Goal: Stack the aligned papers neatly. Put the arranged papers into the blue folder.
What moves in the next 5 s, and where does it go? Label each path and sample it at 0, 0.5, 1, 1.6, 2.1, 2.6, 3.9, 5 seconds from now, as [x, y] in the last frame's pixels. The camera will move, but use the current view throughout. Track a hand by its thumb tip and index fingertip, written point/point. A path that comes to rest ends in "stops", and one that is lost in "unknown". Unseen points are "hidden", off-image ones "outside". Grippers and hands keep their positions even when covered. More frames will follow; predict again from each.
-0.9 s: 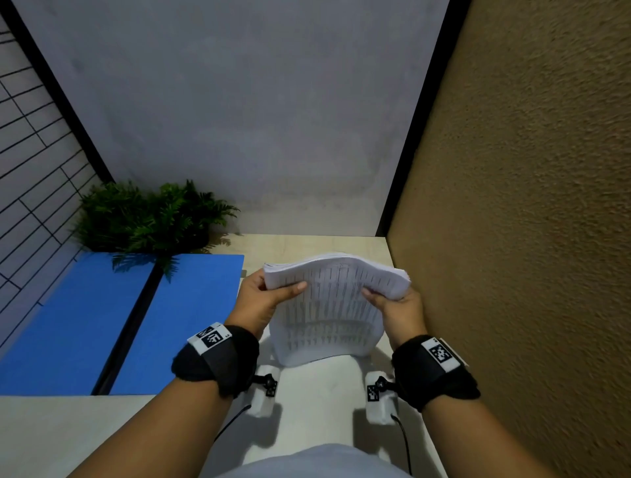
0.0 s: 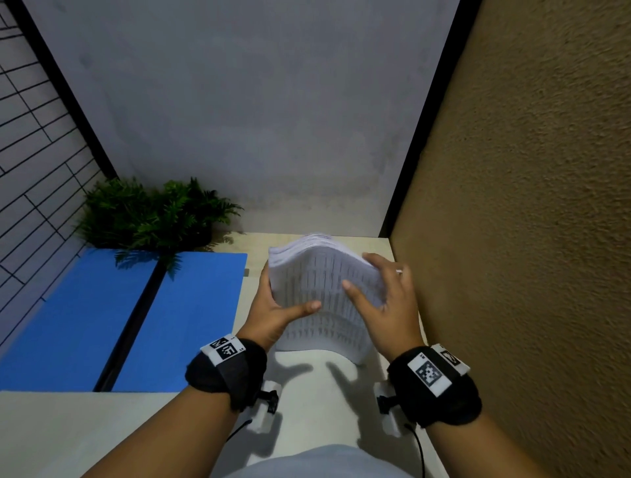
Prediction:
stack of printed papers: [323, 298] [331, 296] [330, 308] [334, 295] [315, 306] [329, 303] [324, 324] [325, 308]
left hand: [320, 304]/[286, 258] [316, 294]/[301, 268] [312, 294]/[293, 267] [295, 282]/[244, 237] [274, 290]/[270, 279] [276, 307]/[264, 291] [264, 328]/[260, 307] [304, 280]/[290, 264]
right hand: [351, 280]/[369, 253] [347, 294]/[371, 270] [352, 306]/[387, 268] [361, 287]/[364, 285] [365, 305]/[380, 302] [379, 321]/[395, 307] [386, 328]/[395, 309] [348, 297]/[358, 280]

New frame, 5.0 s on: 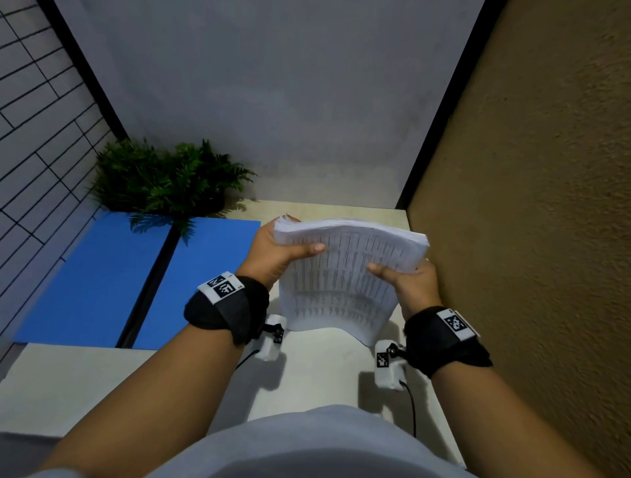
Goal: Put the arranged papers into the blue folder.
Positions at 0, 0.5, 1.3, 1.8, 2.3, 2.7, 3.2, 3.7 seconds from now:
stack of printed papers: [343, 278] [337, 273] [265, 285] [259, 305] [250, 312] [257, 313] hidden hidden
blue folder with black spine: [154, 278] [154, 278] [139, 287] [184, 322] [194, 322] [164, 327] [239, 318] [150, 326]
left hand: [322, 249]/[307, 232] [307, 284]/[303, 275] [142, 325]/[129, 320] [197, 381]/[190, 386] [98, 362]/[85, 359] [175, 330]/[179, 309] [229, 338]/[215, 316] [125, 338]/[110, 326]
right hand: [367, 268]/[377, 251] [354, 284]/[365, 266] [292, 328]/[293, 314] [282, 341]/[288, 327] [269, 351]/[279, 339] [260, 344]/[296, 323] [284, 307]/[298, 322] [198, 353]/[200, 350]

